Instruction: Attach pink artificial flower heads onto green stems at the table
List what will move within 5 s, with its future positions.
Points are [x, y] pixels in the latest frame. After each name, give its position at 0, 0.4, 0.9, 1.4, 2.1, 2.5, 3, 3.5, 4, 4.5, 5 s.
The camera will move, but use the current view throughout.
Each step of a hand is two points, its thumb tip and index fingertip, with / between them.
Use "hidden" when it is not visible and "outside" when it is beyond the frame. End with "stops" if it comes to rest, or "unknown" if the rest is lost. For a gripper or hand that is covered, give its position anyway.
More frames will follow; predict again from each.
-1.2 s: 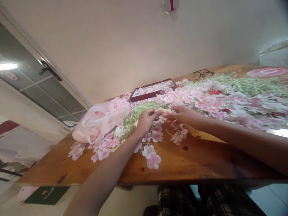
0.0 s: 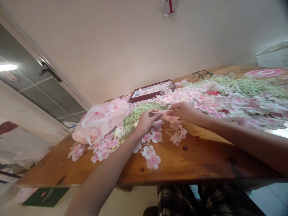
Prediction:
left hand: [163, 114]/[161, 114] [160, 112]/[159, 111] [172, 118]/[173, 118] [163, 111]/[161, 106] [163, 112]/[162, 112] [156, 111]/[155, 111] [154, 110]/[154, 111] [156, 111]/[155, 112] [156, 110]/[155, 112] [157, 110]/[156, 112] [159, 110]/[158, 112]
right hand: [168, 112]/[172, 115] [175, 103]/[177, 104] [166, 101]/[167, 114] [164, 111]/[168, 116] [167, 110]/[170, 116] [172, 108]/[171, 110] [168, 112]/[169, 114] [169, 110]/[171, 109] [167, 116]/[167, 117] [163, 109]/[164, 110] [162, 107]/[162, 109]

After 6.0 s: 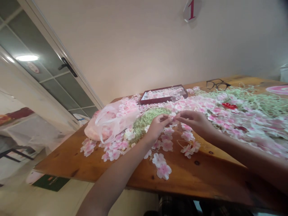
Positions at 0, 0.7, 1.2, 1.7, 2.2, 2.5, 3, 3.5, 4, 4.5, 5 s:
green stem sprig with pink blossoms: [185, 134] [186, 135] [187, 137] [191, 133] [185, 123] [185, 123] [183, 125] stops
left hand: [173, 118]/[173, 119] [172, 117]/[174, 117] [177, 122]/[177, 122] [189, 139]/[188, 137] [174, 118]/[173, 121] [175, 119]/[174, 116] [171, 114]/[172, 117] [174, 117]/[175, 118] [176, 120]/[174, 122] [175, 118]/[173, 119] [175, 119]/[172, 122]
right hand: [178, 117]/[176, 121] [178, 116]/[176, 120] [175, 125]/[173, 122] [185, 112]/[186, 114] [186, 115]/[186, 119] [184, 113]/[186, 117] [181, 117]/[182, 120] [180, 116]/[180, 119] [180, 119]/[180, 121] [177, 120]/[177, 122] [178, 120]/[177, 122]

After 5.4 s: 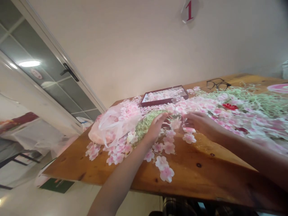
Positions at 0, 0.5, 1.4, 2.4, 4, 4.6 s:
left hand: [166, 114]/[172, 115] [170, 118]/[171, 117] [173, 122]/[174, 122] [177, 125]/[177, 126] [170, 121]/[170, 122] [195, 181]/[205, 159]
right hand: [183, 116]/[184, 119] [183, 117]/[185, 120] [182, 118]/[183, 121] [179, 124]/[177, 122] unknown

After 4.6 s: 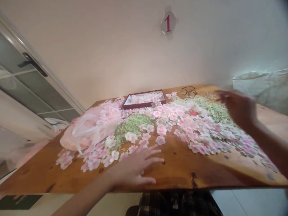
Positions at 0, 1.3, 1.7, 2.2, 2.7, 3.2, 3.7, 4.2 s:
green branching stem with pink blossoms: hidden [162, 152] [156, 131] [159, 128] [161, 130] stops
left hand: [155, 178]/[165, 160] [160, 151]/[160, 151] [157, 131]/[158, 127] [156, 124]/[158, 128] [158, 129]/[156, 131] [156, 127]/[156, 128] [152, 125]/[153, 126] [157, 128]/[158, 128]
right hand: [221, 98]/[215, 94] [163, 130]/[162, 130] [163, 127]/[168, 131] [163, 129]/[164, 132] [164, 127]/[163, 123] [167, 122]/[167, 126] [168, 123]/[169, 125] [167, 126]/[168, 127]

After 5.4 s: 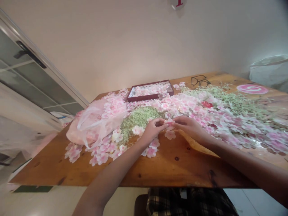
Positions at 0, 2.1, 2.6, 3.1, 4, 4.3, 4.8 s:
green branching stem with pink blossoms: [171, 125] [155, 120] [155, 120] [155, 119] [154, 117] stops
left hand: [169, 124]/[168, 125] [152, 113]/[151, 114] [152, 114]/[151, 114] [152, 113]/[150, 114] [147, 111]/[147, 112] stops

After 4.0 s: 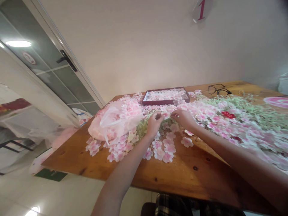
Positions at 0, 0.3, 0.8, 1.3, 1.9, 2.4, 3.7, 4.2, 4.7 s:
left hand: [165, 115]/[163, 116] [165, 116]/[164, 117] [166, 115]/[164, 117] [168, 115]/[167, 116] [169, 115]/[167, 116] [168, 116]/[168, 115] [207, 143]/[201, 137] [196, 126]/[195, 128] [196, 126]/[194, 127]
right hand: [173, 116]/[171, 117] [177, 112]/[175, 111] [174, 111]/[174, 112] [171, 114]/[171, 115] [172, 114]/[171, 115] [172, 114]/[171, 118] [207, 115]/[207, 121] [203, 124]/[201, 129] [204, 124]/[203, 129]

